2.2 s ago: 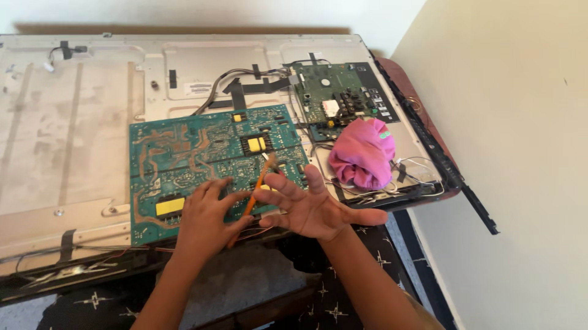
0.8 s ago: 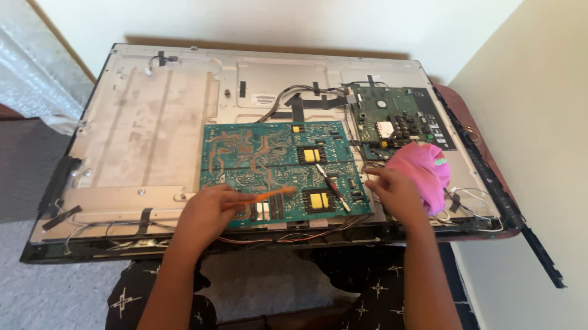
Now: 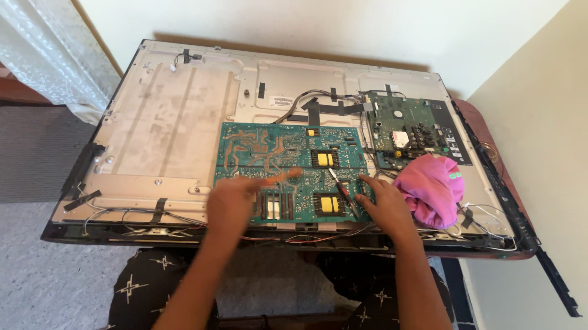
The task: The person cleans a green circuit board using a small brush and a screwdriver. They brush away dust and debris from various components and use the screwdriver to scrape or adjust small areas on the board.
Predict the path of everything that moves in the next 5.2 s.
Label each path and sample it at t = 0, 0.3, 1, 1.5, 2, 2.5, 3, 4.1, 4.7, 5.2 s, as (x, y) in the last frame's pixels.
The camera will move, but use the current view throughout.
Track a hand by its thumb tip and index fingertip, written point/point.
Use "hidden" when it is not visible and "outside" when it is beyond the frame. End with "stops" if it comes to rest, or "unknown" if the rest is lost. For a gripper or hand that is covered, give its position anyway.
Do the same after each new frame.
orange toothbrush: (266, 182) (255, 181) (266, 188) (253, 181) (245, 179) (227, 200) (256, 210) (232, 194) (233, 221) (211, 203)
left hand: (259, 186)/(264, 181) (251, 186)/(251, 182) (260, 192)/(260, 185) (246, 185)/(246, 177) (239, 182)/(240, 177) (214, 205)/(215, 199) (244, 215)/(245, 208) (223, 198)/(221, 193) (220, 230)/(223, 216) (200, 211)/(198, 202)

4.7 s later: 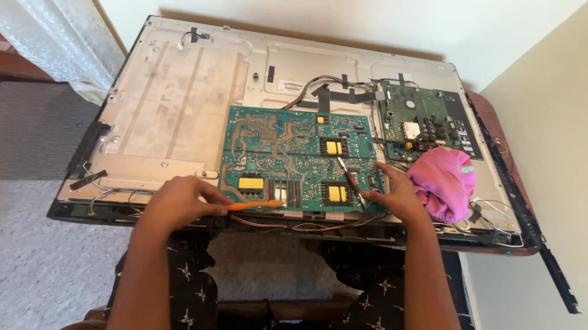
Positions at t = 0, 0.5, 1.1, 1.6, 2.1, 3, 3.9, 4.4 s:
orange toothbrush: (239, 206) (218, 188) (204, 168) (201, 170) (275, 170) (265, 157) (315, 167) (325, 165)
left hand: (226, 214)/(229, 201) (206, 195)/(204, 186) (196, 177)/(194, 168) (195, 177)/(190, 170) (266, 176)/(272, 166) (268, 174)/(268, 149) (273, 164)/(272, 151) (279, 182)/(275, 160)
right hand: (366, 196)/(378, 163) (366, 196)/(376, 164) (366, 195)/(375, 165) (365, 195)/(375, 165) (365, 195)/(374, 165) (367, 187)/(381, 159) (327, 185)/(325, 168) (334, 180)/(331, 168)

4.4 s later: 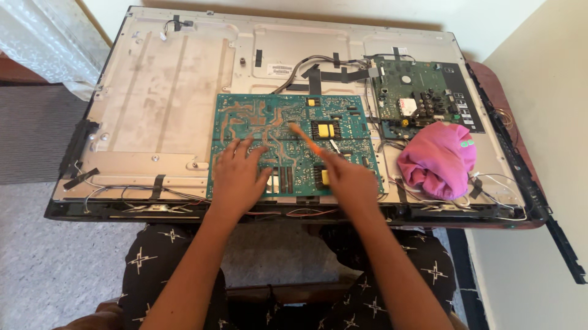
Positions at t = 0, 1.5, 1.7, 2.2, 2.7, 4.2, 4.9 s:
orange toothbrush: (315, 149) (335, 141) (308, 150) (299, 131) (324, 125) (349, 142) (325, 135)
left hand: (269, 170)/(264, 148) (269, 178)/(260, 143) (271, 180)/(264, 147) (283, 173)/(267, 136) (288, 173)/(267, 133) (288, 177)/(272, 137) (288, 176)/(273, 139)
right hand: (326, 164)/(322, 152) (342, 155)/(345, 143) (315, 166)/(313, 151) (309, 148)/(300, 132) (329, 138)/(331, 137) (366, 154)/(363, 144) (339, 147)/(335, 135)

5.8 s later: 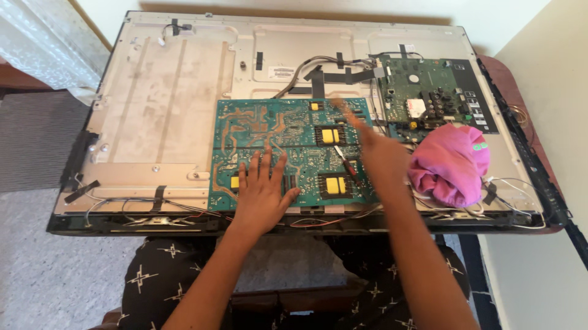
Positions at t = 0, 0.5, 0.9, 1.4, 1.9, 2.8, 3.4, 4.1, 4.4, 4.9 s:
orange toothbrush: (359, 126) (357, 126) (334, 144) (379, 152) (374, 154) (332, 154) (325, 147) (369, 140) (394, 158) (394, 158)
right hand: (362, 129)/(363, 134) (362, 134)/(362, 132) (350, 163)/(346, 148) (393, 166)/(390, 151) (390, 167)/(388, 156) (351, 168)/(348, 156) (344, 160)/(336, 147) (384, 157)/(383, 145) (417, 166)/(407, 157) (415, 169)/(411, 158)

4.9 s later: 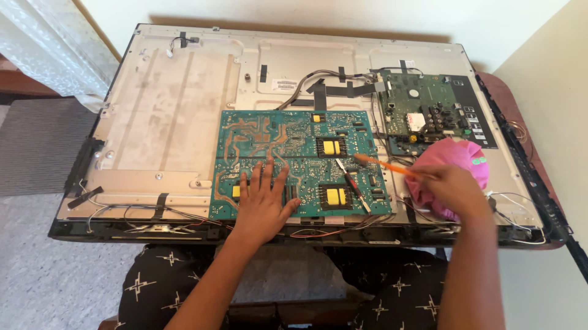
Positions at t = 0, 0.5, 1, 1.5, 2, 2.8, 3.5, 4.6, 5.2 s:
orange toothbrush: (395, 169) (410, 185) (412, 181) (388, 170) (373, 185) (378, 153) (371, 165) (337, 168) (342, 173)
red and black screwdriver: (352, 183) (352, 183) (352, 183) (352, 183) (334, 187) (318, 190) (259, 180) (274, 176) (274, 175)
left hand: (299, 200)/(284, 166) (300, 200)/(285, 166) (299, 200)/(284, 166) (299, 199)/(284, 165) (313, 206)/(313, 171) (324, 211)/(321, 203) (245, 182)/(250, 172) (272, 187)/(266, 169) (249, 188)/(230, 161)
right hand: (416, 179)/(411, 169) (427, 190)/(424, 185) (439, 186)/(431, 184) (404, 175)/(403, 177) (396, 193)/(392, 189) (395, 167)/(395, 161) (386, 174)/(384, 161) (356, 179)/(350, 168) (363, 184)/(353, 173)

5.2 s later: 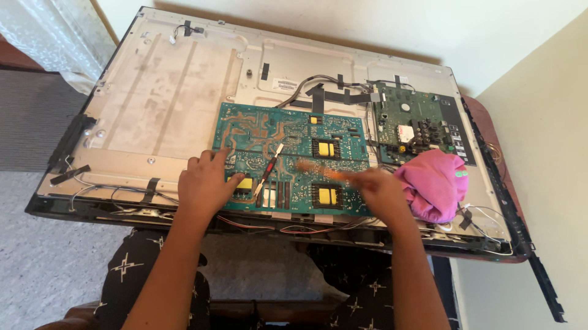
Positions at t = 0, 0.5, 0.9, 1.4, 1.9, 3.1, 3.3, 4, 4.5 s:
orange toothbrush: (334, 174) (313, 172) (352, 174) (388, 180) (377, 174) (343, 193) (386, 201) (354, 204) (361, 207)
right hand: (353, 187)/(346, 175) (333, 182)/(326, 171) (368, 185)/(363, 175) (404, 186)/(398, 176) (394, 182)/(392, 178) (363, 201)/(356, 192) (402, 208)/(396, 201) (369, 210)/(362, 202) (381, 213)/(374, 205)

